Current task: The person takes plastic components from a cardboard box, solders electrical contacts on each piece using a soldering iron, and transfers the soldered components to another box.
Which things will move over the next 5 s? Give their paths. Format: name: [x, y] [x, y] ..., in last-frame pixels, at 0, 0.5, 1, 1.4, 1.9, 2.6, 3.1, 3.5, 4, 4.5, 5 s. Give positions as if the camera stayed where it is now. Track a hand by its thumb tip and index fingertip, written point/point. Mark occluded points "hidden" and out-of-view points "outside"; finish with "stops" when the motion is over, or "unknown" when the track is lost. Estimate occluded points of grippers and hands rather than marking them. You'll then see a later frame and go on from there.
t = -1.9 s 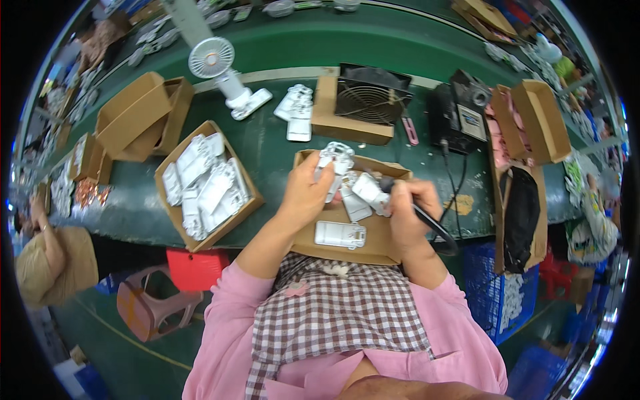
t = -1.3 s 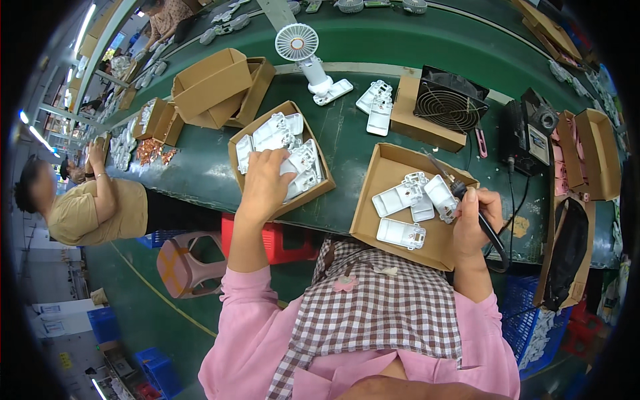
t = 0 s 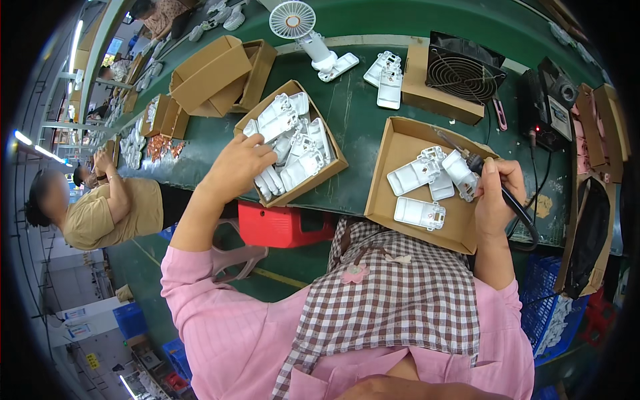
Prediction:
black soldering iron: [482, 168] [481, 170] [481, 170] [482, 171] [490, 171] [494, 123] [506, 162] [481, 180] [473, 175] stops
stack of white plastic housings: [268, 176] [288, 172] [303, 173] [302, 172] [315, 141] [441, 166] [421, 137] [413, 131] stops
left hand: [255, 169]/[269, 163] [293, 177]/[281, 161] [307, 180]/[293, 145] [303, 188]/[291, 154] [319, 164]/[335, 127] [444, 173]/[460, 167] [432, 155]/[436, 127] [429, 145]/[414, 116] stops
right hand: [487, 161]/[489, 169] [486, 163]/[488, 170] [487, 162]/[490, 170] [490, 162]/[490, 172] [498, 166]/[498, 174] [471, 133]/[500, 123] [501, 179]/[518, 162] [481, 180]/[489, 181] [474, 173]/[480, 177] stops

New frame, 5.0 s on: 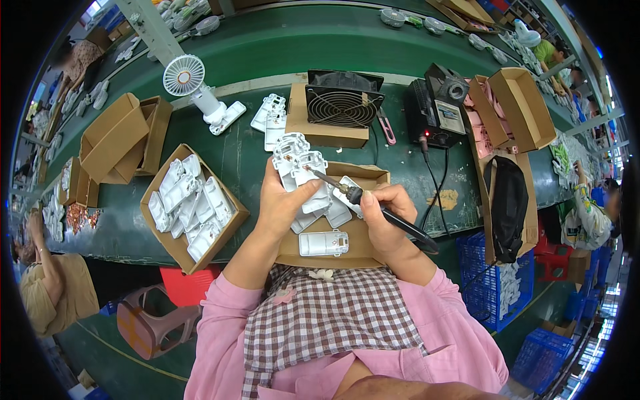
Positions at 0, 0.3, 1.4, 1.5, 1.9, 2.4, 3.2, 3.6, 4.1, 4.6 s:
black soldering iron: [362, 199] [361, 199] [366, 199] [364, 198] [361, 197] [365, 196] [361, 196] [383, 203] [387, 206] [372, 203]
stack of white plastic housings: [300, 169] [301, 170] [305, 172] [306, 172] [307, 173] [307, 173] [306, 174] [306, 174] [308, 182] [298, 168]
right hand: [362, 198]/[369, 198] [361, 198]/[368, 198] [367, 197]/[375, 196] [364, 196]/[372, 196] [361, 195]/[369, 196] [365, 194]/[372, 194] [363, 194]/[369, 195] [387, 201]/[393, 199] [394, 208]/[399, 204] [378, 202]/[384, 201]

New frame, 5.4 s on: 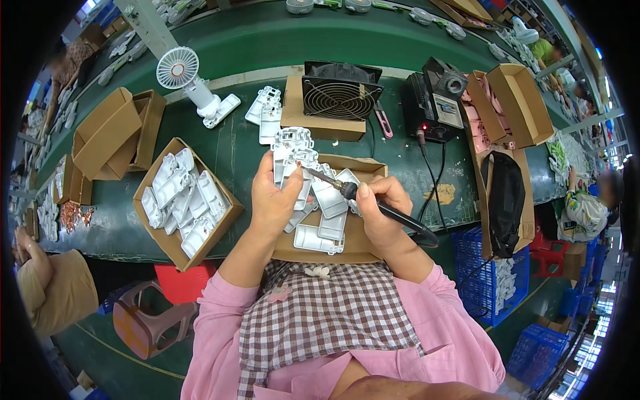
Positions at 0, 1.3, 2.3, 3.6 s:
stack of white plastic housings: [293, 161] [301, 165] [304, 170] [309, 171]
left hand: [300, 167]/[297, 156] [309, 171]/[305, 157] [300, 168]/[303, 164] [305, 172]/[305, 168]
right hand: [358, 189]/[366, 193] [374, 187]/[379, 193] [361, 182]/[367, 189] [367, 182]/[372, 189]

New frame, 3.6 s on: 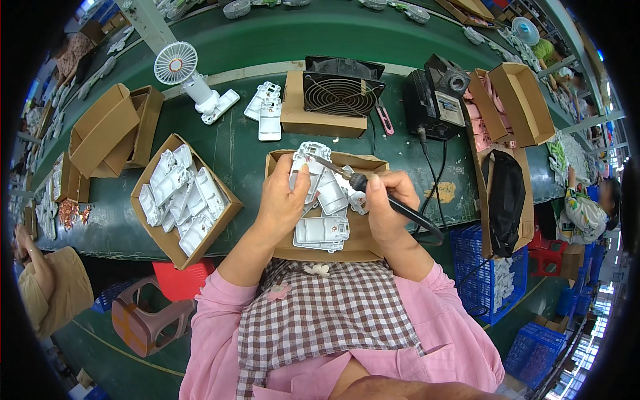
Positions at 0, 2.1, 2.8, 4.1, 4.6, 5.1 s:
stack of white plastic housings: hidden hidden hidden [157, 207] [143, 195] [171, 193]
left hand: [305, 169]/[305, 165] [299, 159]/[308, 156] [303, 162]/[313, 161] [146, 205]/[155, 192] [141, 202]/[142, 187] [178, 207]/[166, 184]
right hand: [368, 180]/[374, 187] [369, 183]/[375, 189] [361, 183]/[367, 188] [381, 177]/[384, 188] [376, 179]/[382, 187] [376, 180]/[382, 188]

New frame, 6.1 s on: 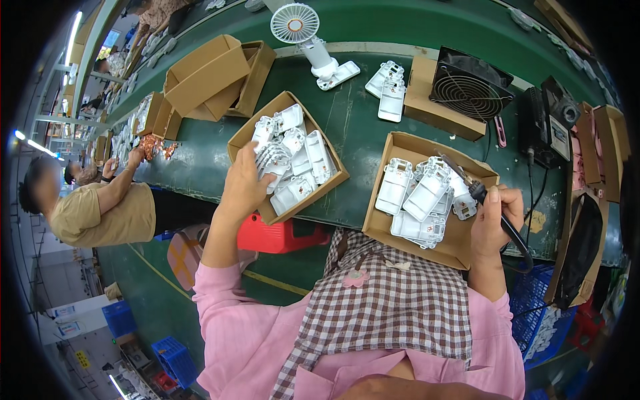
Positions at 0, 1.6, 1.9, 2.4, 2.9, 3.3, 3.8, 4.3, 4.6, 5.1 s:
black soldering iron: [482, 197] [483, 198] [484, 198] [485, 199] [496, 210] [478, 202] [476, 198] stops
stack of white plastic housings: [273, 164] [281, 147] [282, 146] [252, 138] [393, 146] [415, 139] stops
left hand: [270, 175]/[258, 145] [281, 163]/[265, 127] [282, 165]/[270, 127] [262, 155]/[248, 127] [406, 172]/[391, 123] [432, 161]/[405, 121] stops
right hand: [491, 190]/[492, 200] [493, 190]/[493, 201] [494, 190]/[494, 202] [495, 192]/[496, 203] [504, 208]/[505, 210] [482, 201]/[485, 204] [480, 194]/[484, 200] stops

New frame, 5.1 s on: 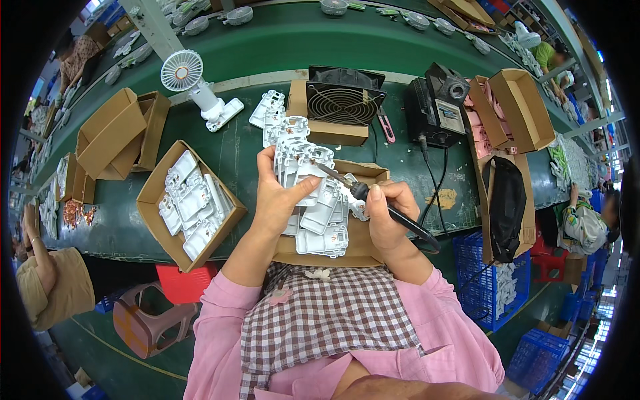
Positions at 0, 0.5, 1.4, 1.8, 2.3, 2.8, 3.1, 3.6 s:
black soldering iron: [366, 195] [382, 206] [366, 201] [367, 200] [367, 198] [369, 199] [378, 204] [363, 199]
left hand: [318, 179]/[287, 148] [317, 177]/[288, 149] [308, 171]/[283, 152] [309, 171]/[285, 152] [310, 172]/[287, 154] [310, 173]/[286, 154] [313, 179]/[290, 153] [304, 171]/[284, 154]
right hand: [371, 190]/[376, 197] [391, 207]/[393, 203] [369, 195]/[375, 201] [371, 195]/[377, 201] [368, 193]/[375, 199] [373, 193]/[378, 199] [384, 202]/[388, 202] [368, 194]/[374, 200]

